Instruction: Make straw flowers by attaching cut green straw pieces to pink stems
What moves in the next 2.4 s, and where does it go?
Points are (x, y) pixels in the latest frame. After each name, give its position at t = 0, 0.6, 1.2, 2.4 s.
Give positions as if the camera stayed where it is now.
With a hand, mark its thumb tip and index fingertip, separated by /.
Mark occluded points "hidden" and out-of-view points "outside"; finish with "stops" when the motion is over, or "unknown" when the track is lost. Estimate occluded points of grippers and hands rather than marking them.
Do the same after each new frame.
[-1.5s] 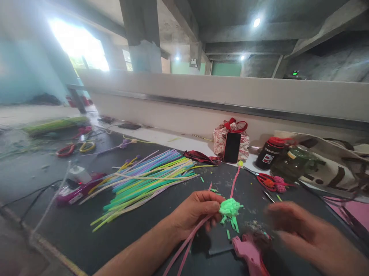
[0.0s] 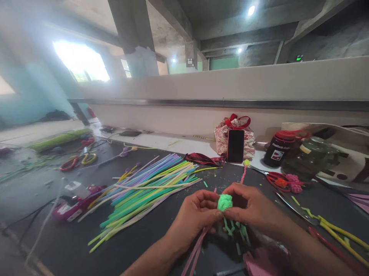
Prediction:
left hand: (224, 216)/(219, 201) (229, 218)/(225, 208) (217, 207)/(220, 209) (219, 206)/(225, 211)
right hand: (226, 212)/(222, 206) (223, 214)/(220, 205) (228, 200)/(220, 193) (225, 207)/(220, 201)

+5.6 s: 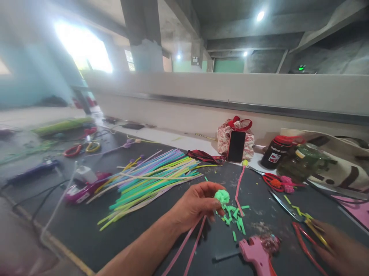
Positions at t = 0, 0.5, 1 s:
green straw flower with pink stems: (221, 199) (215, 189) (214, 188)
left hand: (223, 205)/(224, 192) (212, 187)/(220, 186) (211, 186)/(221, 183)

